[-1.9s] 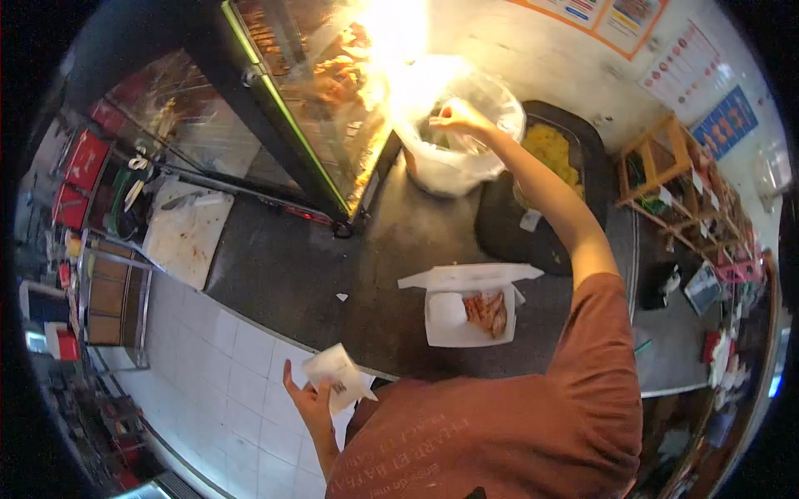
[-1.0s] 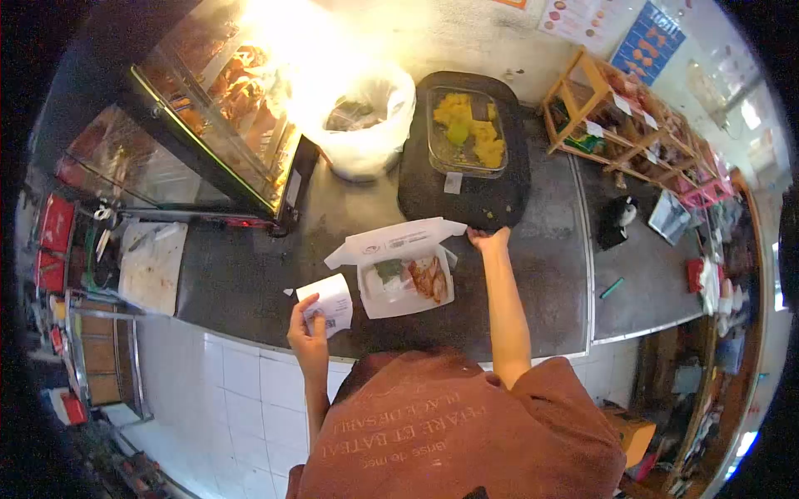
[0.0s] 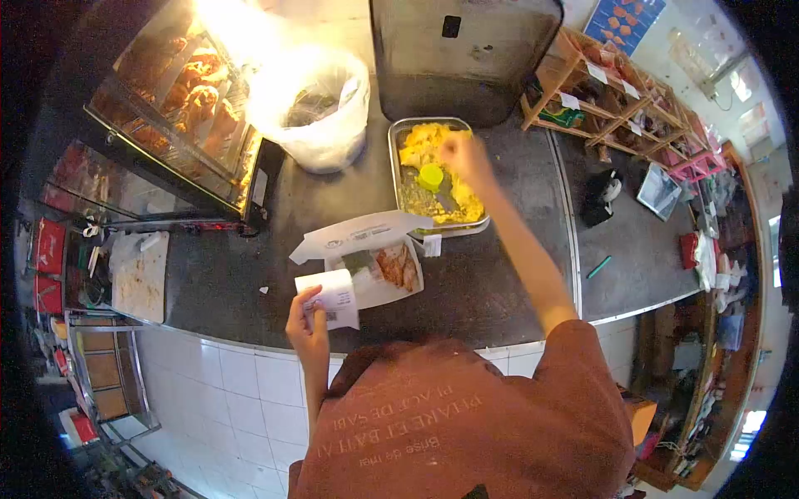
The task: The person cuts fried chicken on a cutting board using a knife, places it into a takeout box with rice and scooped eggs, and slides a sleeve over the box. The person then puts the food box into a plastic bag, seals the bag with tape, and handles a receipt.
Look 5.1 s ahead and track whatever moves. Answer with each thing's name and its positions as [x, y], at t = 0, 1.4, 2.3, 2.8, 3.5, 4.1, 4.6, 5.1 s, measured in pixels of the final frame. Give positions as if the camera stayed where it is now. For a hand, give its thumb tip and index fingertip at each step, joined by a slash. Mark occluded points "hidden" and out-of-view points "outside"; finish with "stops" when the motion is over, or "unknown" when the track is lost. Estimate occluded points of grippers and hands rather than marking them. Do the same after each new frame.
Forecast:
white paper receipt: [328, 299] [459, 261] [454, 257] [450, 271] [453, 267] [443, 287] [451, 270] [404, 324]
green scoop: [431, 176] [413, 157] [424, 203] [428, 186] [432, 211] [424, 195] [408, 210] [436, 185]
left hand: [320, 308]/[320, 290] [447, 237]/[445, 235] [441, 233]/[436, 223] [440, 246]/[422, 232] [444, 242]/[431, 230] [436, 262]/[427, 245] [442, 244]/[427, 234] [396, 306]/[397, 293]
right hand: [448, 146]/[450, 145] [415, 181]/[416, 181] [441, 212]/[444, 216] [444, 201]/[442, 196] [458, 215]/[458, 219] [442, 201]/[442, 202] [429, 208]/[439, 221] [473, 188]/[480, 200]

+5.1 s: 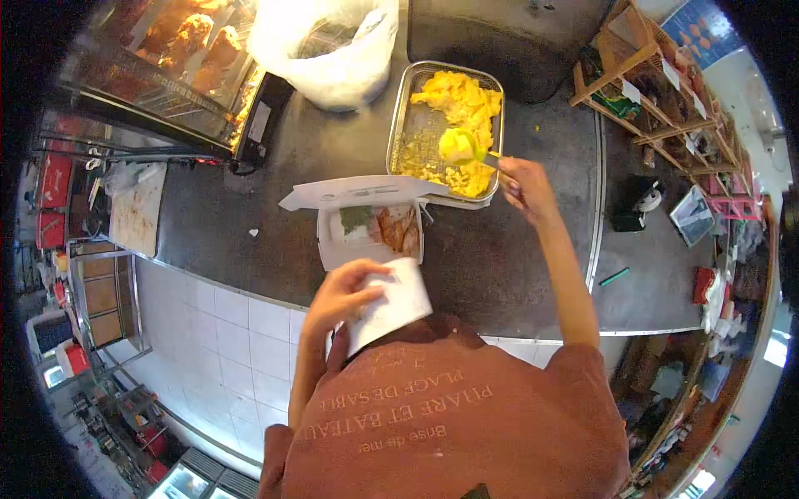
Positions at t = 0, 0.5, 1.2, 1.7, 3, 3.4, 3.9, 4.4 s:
white paper receipt: [391, 303] [302, 296] [468, 268] [531, 262] [530, 269] [530, 269] hidden hidden
green scoop: [459, 146] [397, 236] [435, 116] [435, 116] [435, 116] [435, 116] hidden hidden
left hand: [381, 288]/[387, 272] [288, 304]/[271, 267] [464, 323]/[443, 220] [537, 292]/[539, 246] [533, 281]/[527, 254] [435, 349]/[424, 336] [259, 478]/[241, 468] outside
right hand: [502, 163]/[507, 179] [428, 269]/[425, 260] [551, 235]/[547, 224] [673, 144]/[672, 142] [670, 131]/[670, 125] [557, 242]/[556, 238] [234, 428]/[238, 427] [106, 337]/[107, 334]

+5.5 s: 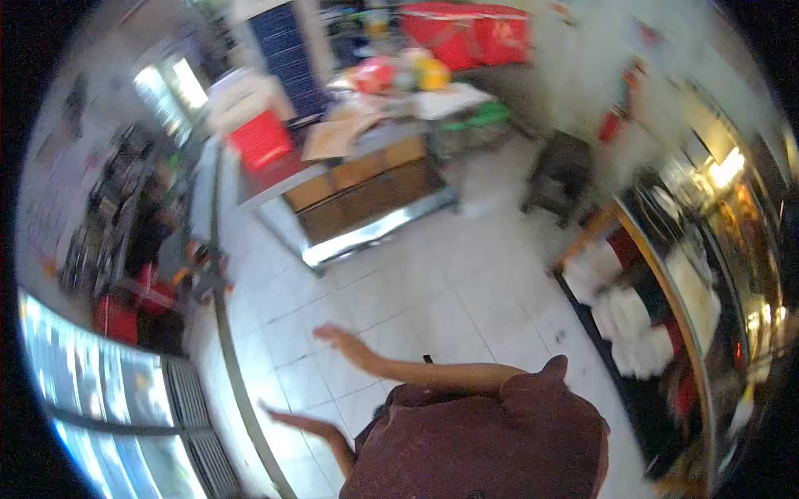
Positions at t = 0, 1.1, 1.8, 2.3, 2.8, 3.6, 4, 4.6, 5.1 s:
black scissors: hidden hidden hidden hidden [274, 54] [270, 58] [263, 110] [204, 180] [210, 252]
left hand: [279, 416]/[260, 403] [208, 280]/[207, 285] [203, 159]/[202, 162] [241, 90]/[242, 92] [273, 58]/[272, 60] [272, 63]/[269, 64] [266, 112]/[264, 117] [211, 195]/[211, 193] [213, 261]/[216, 264]
right hand: [330, 331]/[316, 335] [179, 180]/[180, 187] [223, 116]/[223, 120] [265, 90]/[264, 93] [278, 93]/[276, 96] [258, 117]/[258, 120] [235, 118]/[238, 121] [201, 178]/[205, 180] [204, 258]/[206, 253]

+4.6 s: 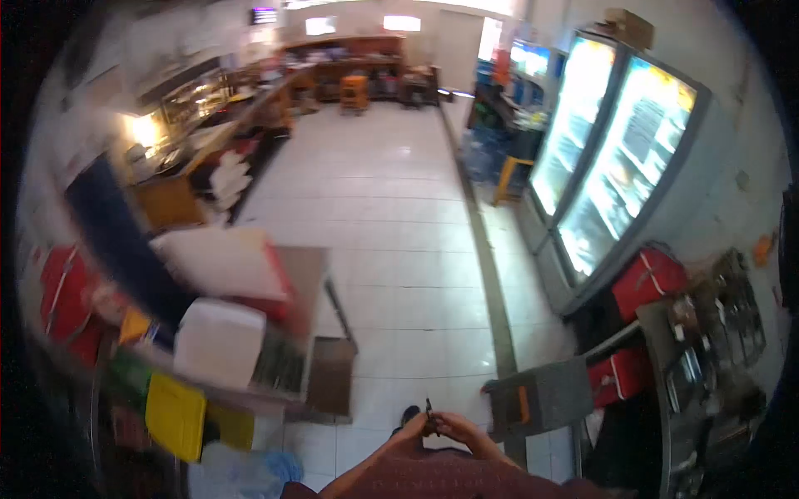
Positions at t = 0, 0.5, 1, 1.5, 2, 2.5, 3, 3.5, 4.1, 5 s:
black scissors: [429, 418] [399, 248] [384, 160] [432, 176] [327, 105] [336, 106] [308, 84] [286, 66] [279, 67] [252, 73]
left hand: [435, 412]/[436, 422] [434, 300]/[434, 303] [339, 200]/[339, 204] [326, 146]/[327, 150] [290, 177]/[292, 179] [288, 108]/[288, 112] [273, 86]/[274, 87] [261, 76]/[261, 76] [245, 79]/[246, 77] [247, 78]/[247, 79]
right hand: [435, 420]/[427, 417] [434, 283]/[428, 285] [384, 171]/[387, 173] [427, 179]/[438, 188] [327, 109]/[333, 113] [332, 110]/[337, 114] [308, 87]/[311, 89] [288, 68]/[287, 72] [283, 68]/[283, 71] [253, 73]/[254, 75]

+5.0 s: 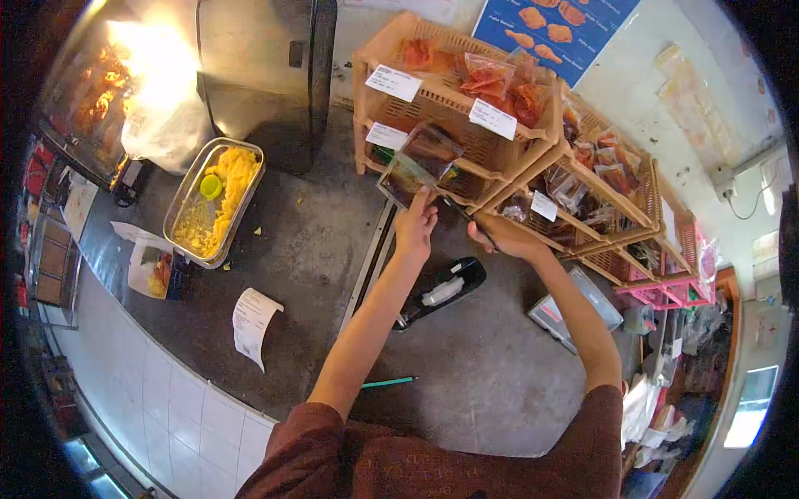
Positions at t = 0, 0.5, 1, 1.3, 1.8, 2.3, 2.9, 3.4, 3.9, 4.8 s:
black scissors: [464, 216] [469, 208] [467, 208] [465, 208] [464, 208] [460, 206] [457, 205] [451, 202] stops
right hand: [466, 226]/[482, 234] [474, 222]/[482, 231] [473, 224]/[481, 228] [470, 223]/[479, 224] [470, 222]/[484, 230] [459, 221]/[470, 220] [455, 220]/[462, 211] [448, 215]/[464, 220] [447, 216]/[450, 207] [452, 224]/[470, 230]

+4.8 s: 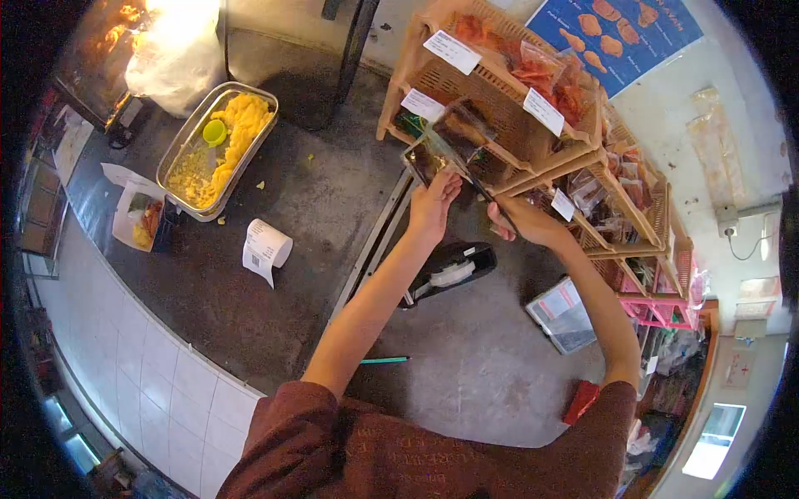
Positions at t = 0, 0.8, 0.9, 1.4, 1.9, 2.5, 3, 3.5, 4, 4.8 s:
white takeout box: [139, 216] [139, 216] [139, 216] [139, 216] [139, 216] [139, 216] [139, 216] [139, 216] [156, 212] [159, 256]
black scissors: [477, 185] [470, 177] [479, 183] [471, 205] [467, 210] stops
single dark sauce packet: [428, 160] [429, 161] [424, 159] [425, 168] [407, 144] [400, 152] [346, 146] [166, 265] [153, 263] [153, 263]
strip of dark sauce packets: [464, 127] [463, 127] [463, 126] [466, 127] [476, 108] [467, 103] [460, 101] hidden hidden hidden
teal pen: [385, 359] [385, 359] [385, 359] [385, 359] [385, 359] [385, 359] [385, 359] [385, 359] [371, 360] [263, 280]
left hand: [446, 171]/[453, 171] [444, 169]/[450, 171] [437, 167]/[444, 171] [438, 166]/[439, 174] [415, 129]/[404, 135] [406, 126]/[398, 125] [331, 126]/[333, 130] [143, 269]/[149, 267] [120, 206]/[122, 201] [139, 296]/[138, 284]
right hand: [484, 208]/[495, 216] [472, 202]/[485, 195] [491, 218]/[500, 204] [497, 221]/[496, 206] [444, 136]/[437, 131] [421, 133]/[417, 128] [461, 114]/[466, 103] [404, 244]/[404, 214] [379, 367]/[378, 352] [242, 285]/[247, 303]

